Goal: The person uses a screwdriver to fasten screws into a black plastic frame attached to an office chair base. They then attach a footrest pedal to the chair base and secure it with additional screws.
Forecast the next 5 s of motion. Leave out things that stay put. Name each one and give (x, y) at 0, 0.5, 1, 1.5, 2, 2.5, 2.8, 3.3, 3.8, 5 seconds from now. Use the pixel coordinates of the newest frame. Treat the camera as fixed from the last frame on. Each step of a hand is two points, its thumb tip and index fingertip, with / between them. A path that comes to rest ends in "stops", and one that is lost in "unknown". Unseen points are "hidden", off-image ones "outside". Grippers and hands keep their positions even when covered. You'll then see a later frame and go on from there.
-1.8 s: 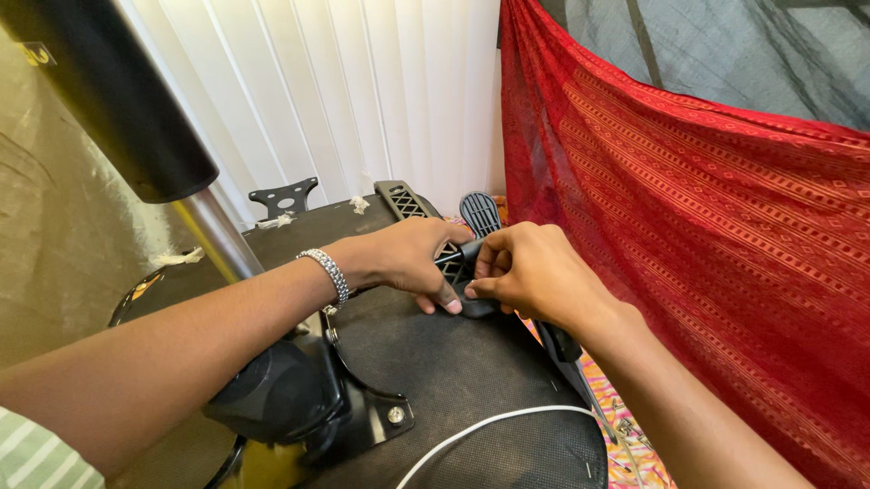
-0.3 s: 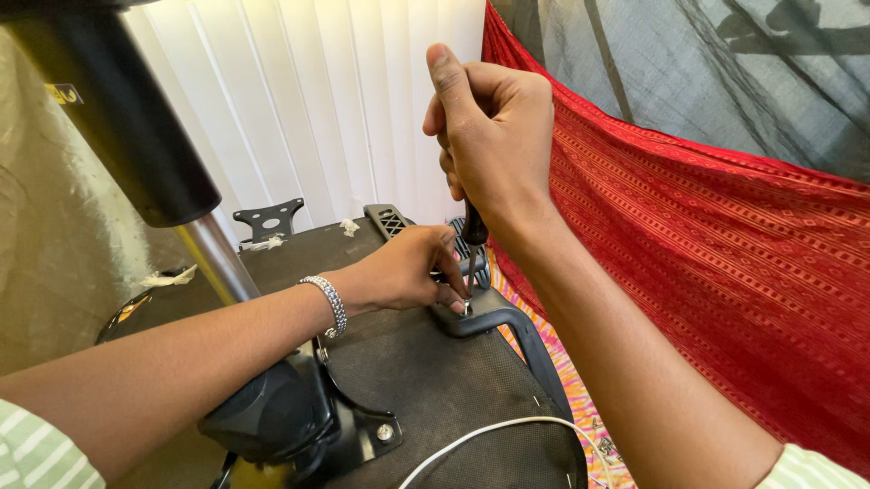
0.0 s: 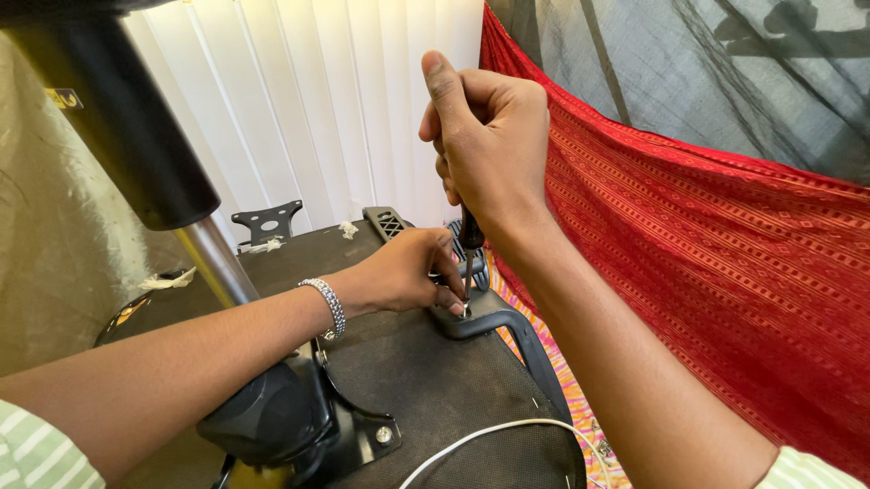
black-handled screwdriver: (472, 223) (453, 216) (453, 219) (450, 221) (454, 213) (460, 208) (459, 211) (461, 209) (462, 208) (582, 275)
left hand: (455, 309)/(448, 270) (455, 308)/(454, 285) (451, 308)/(460, 288) (456, 301)/(466, 274) (456, 299)/(464, 293) (457, 300)/(466, 278) (454, 303)/(462, 295) (459, 297)/(468, 293) (458, 297)/(466, 292) (452, 305)/(457, 298)
right hand: (430, 53)/(437, 140) (420, 114)/(407, 128) (401, 193)/(415, 135) (404, 200)/(410, 140) (424, 183)/(422, 128) (431, 164)/(428, 120) (421, 179)/(454, 113) (435, 175)/(422, 122) (445, 171)/(429, 109) (500, 248)/(506, 249)

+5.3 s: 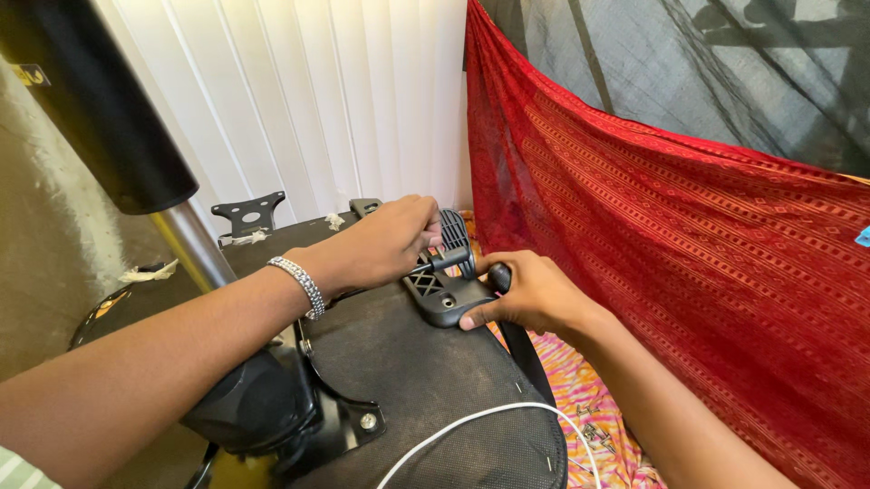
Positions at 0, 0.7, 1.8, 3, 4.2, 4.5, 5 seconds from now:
black-handled screwdriver: (519, 292) (551, 310) (516, 294) (526, 262) (467, 199) (460, 218) (455, 221)
left hand: (428, 239)/(429, 232) (431, 234)/(425, 239) (429, 236)/(431, 243) (447, 282)/(445, 276) (439, 306)/(446, 292) (436, 299)/(443, 293) (438, 298)/(442, 295)
right hand: (463, 333)/(466, 278) (477, 313)/(474, 285) (468, 316)/(479, 265) (480, 257)/(487, 243) (440, 67)/(449, 113) (419, 102)/(431, 146) (407, 108)/(423, 151)

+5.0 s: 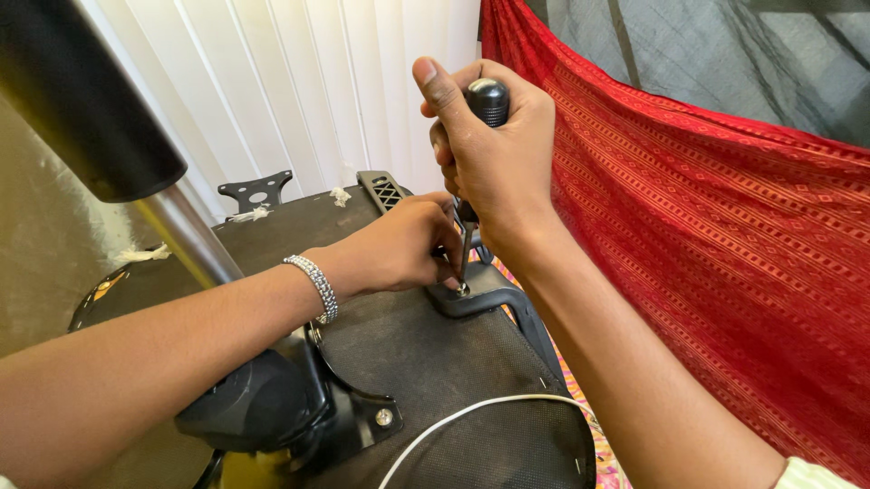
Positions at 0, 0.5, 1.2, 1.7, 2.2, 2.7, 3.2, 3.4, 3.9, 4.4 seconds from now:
black-handled screwdriver: (472, 201) (440, 195) (446, 195) (435, 180) (467, 195) (496, 177) (464, 199) (461, 257) (463, 193) (480, 172)
left hand: (448, 284)/(451, 280) (451, 284)/(467, 231) (463, 276)/(463, 251) (452, 274)/(461, 239) (454, 294)/(452, 287) (462, 288)/(459, 282) (460, 284)/(453, 280) (452, 281)/(458, 279) (468, 278)/(458, 276) (462, 276)/(465, 252)
right hand: (422, 66)/(438, 119) (414, 135)/(388, 82) (408, 165)/(440, 110) (364, 101)/(408, 167) (461, 75)/(456, 98) (491, 89)/(469, 146) (414, 81)/(415, 140) (465, 76)/(453, 156) (445, 78)/(400, 136) (463, 107)/(447, 186)

